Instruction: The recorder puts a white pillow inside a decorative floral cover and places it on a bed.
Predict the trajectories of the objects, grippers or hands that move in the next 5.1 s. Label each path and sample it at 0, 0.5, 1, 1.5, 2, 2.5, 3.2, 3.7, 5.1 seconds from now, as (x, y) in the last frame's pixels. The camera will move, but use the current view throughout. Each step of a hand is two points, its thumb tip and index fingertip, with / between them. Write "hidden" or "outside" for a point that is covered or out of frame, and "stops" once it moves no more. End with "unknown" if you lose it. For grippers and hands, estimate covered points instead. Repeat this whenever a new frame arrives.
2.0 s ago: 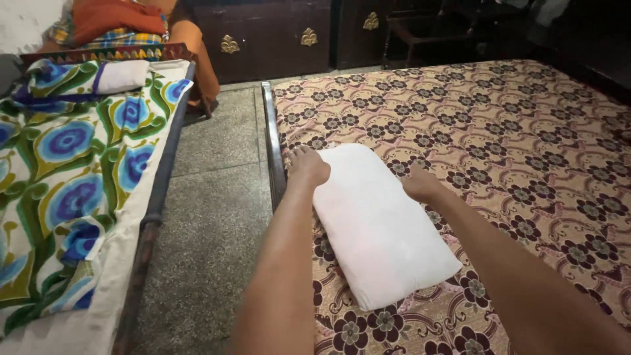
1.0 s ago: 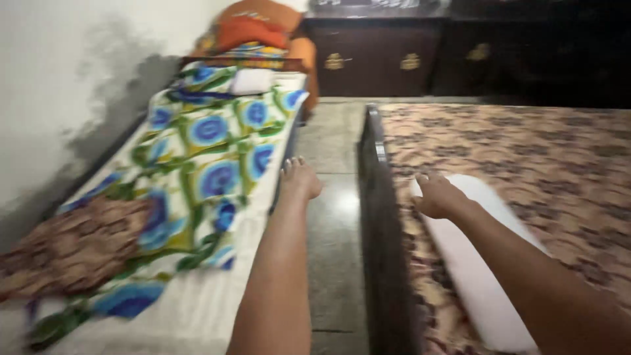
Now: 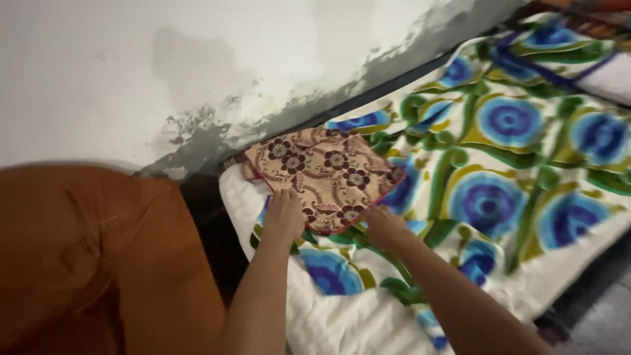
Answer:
beige and maroon floral pillow cover: (323, 177) (308, 165) (357, 147) (622, 132) hidden hidden hidden hidden hidden
left hand: (301, 212)/(289, 189) (315, 228)/(306, 206) (364, 128)/(353, 119) outside unknown
right hand: (364, 230)/(366, 210) (343, 223)/(338, 220) (386, 166)/(395, 140) outside unknown

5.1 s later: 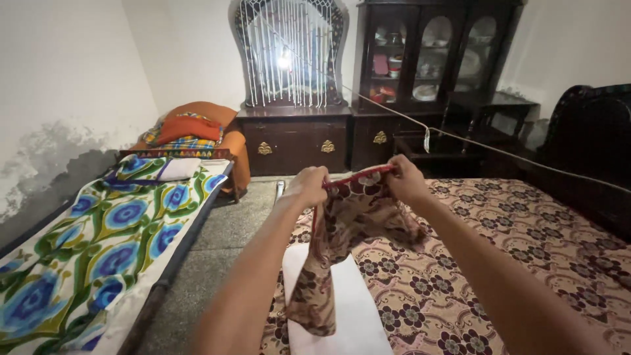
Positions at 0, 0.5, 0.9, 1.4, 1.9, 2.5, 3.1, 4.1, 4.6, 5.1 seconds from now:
beige and maroon floral pillow cover: (345, 227) (354, 246) (351, 233) (332, 214) (310, 222) (335, 237) (319, 282) (313, 233) (317, 237) (319, 242)
left hand: (321, 191)/(326, 181) (345, 162)/(344, 159) (339, 137)/(335, 140) (292, 129)/(291, 117) (259, 137)/(262, 122) (288, 176)/(272, 180) (276, 257)/(269, 254) (277, 218)/(279, 225) (269, 291)/(265, 282) (261, 293)/(261, 280)
right hand: (385, 177)/(387, 169) (361, 165)/(364, 166) (350, 210)/(356, 196) (378, 191)/(375, 186) (376, 176)/(381, 165) (370, 173)/(378, 171) (357, 276)/(355, 275) (344, 246)/(346, 229) (335, 281)/(342, 264) (349, 283)/(364, 262)

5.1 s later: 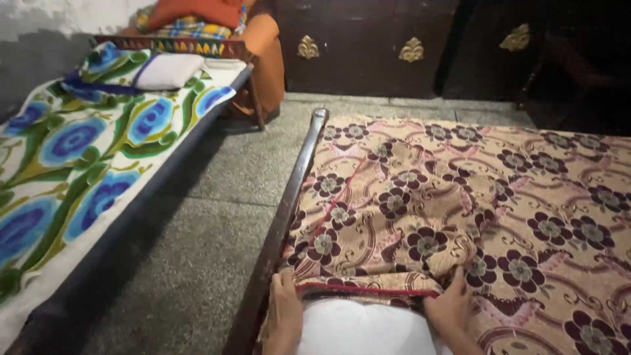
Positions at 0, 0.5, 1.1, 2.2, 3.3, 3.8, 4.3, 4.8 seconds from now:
beige and maroon floral pillow cover: (389, 222) (389, 229) (388, 222) (391, 229) (385, 236) (381, 250) (369, 261) (370, 238)
left hand: (287, 290)/(289, 269) (292, 299)/(288, 285) (291, 294)/(285, 284) (284, 318)/(284, 309) (300, 317)/(289, 312) (278, 336)/(288, 319) outside/(281, 339) (303, 354)/(290, 330)
right hand: (429, 293)/(464, 266) (440, 289)/(439, 268) (443, 310)/(433, 309) (454, 323)/(446, 325) (461, 313)/(455, 290) outside/(468, 330) outside/(468, 347) (475, 303)/(470, 301)

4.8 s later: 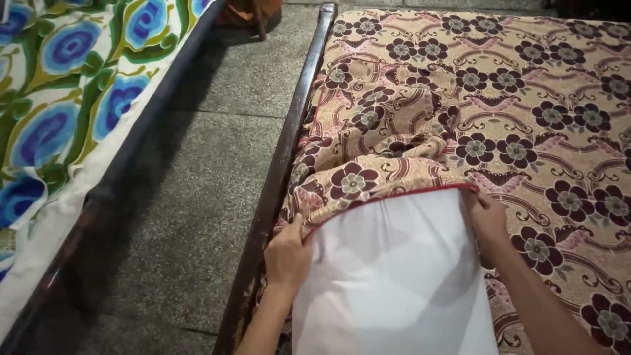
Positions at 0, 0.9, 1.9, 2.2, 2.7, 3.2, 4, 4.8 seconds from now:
white pillow: (392, 291) (392, 291) (392, 291) (392, 291) (392, 291) (392, 291) outside outside
beige and maroon floral pillow cover: (375, 133) (374, 169) (382, 165) (381, 185) (387, 182) (382, 189) (393, 192) (380, 172)
left hand: (311, 232)/(298, 214) (289, 258)/(285, 249) (287, 254)/(291, 240) (279, 303)/(290, 287) (294, 282)/(302, 262) (290, 296)/(294, 280) (315, 278)/(316, 272) (307, 239)/(309, 237)
right hand: (468, 192)/(463, 192) (453, 254)/(444, 258) (464, 273)/(453, 274) (467, 302)/(457, 296) (477, 301)/(485, 269) (492, 318)/(490, 296) (486, 316)/(491, 299) (483, 290)/(481, 272)

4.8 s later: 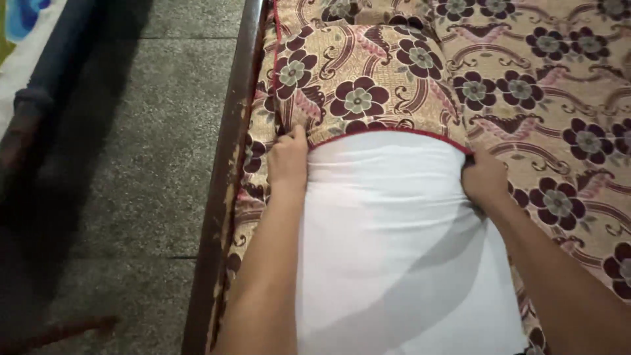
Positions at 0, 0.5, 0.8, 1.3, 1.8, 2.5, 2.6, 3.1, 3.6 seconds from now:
white pillow: (394, 212) (391, 247) (399, 293) (395, 351) outside outside outside outside outside
beige and maroon floral pillow cover: (365, 49) (373, 61) (383, 97) (380, 122) (375, 145) (380, 183) (380, 178) (379, 184) (367, 204)
left hand: (293, 140)/(295, 138) (297, 159)/(300, 156) (300, 197)/(302, 194) (290, 240)/(297, 221) (281, 274)/(293, 254) (273, 319)/(277, 304) (273, 316)/(279, 307) (286, 315)/(279, 303) (260, 330)/(268, 317)
right hand: (475, 162)/(472, 147) (480, 192)/(481, 180) (484, 239)/(481, 225) (491, 264)/(490, 254) (512, 301)/(505, 281) (520, 342)/(508, 296) (519, 344)/(507, 303) (513, 341)/(505, 318) (500, 354)/(491, 322)

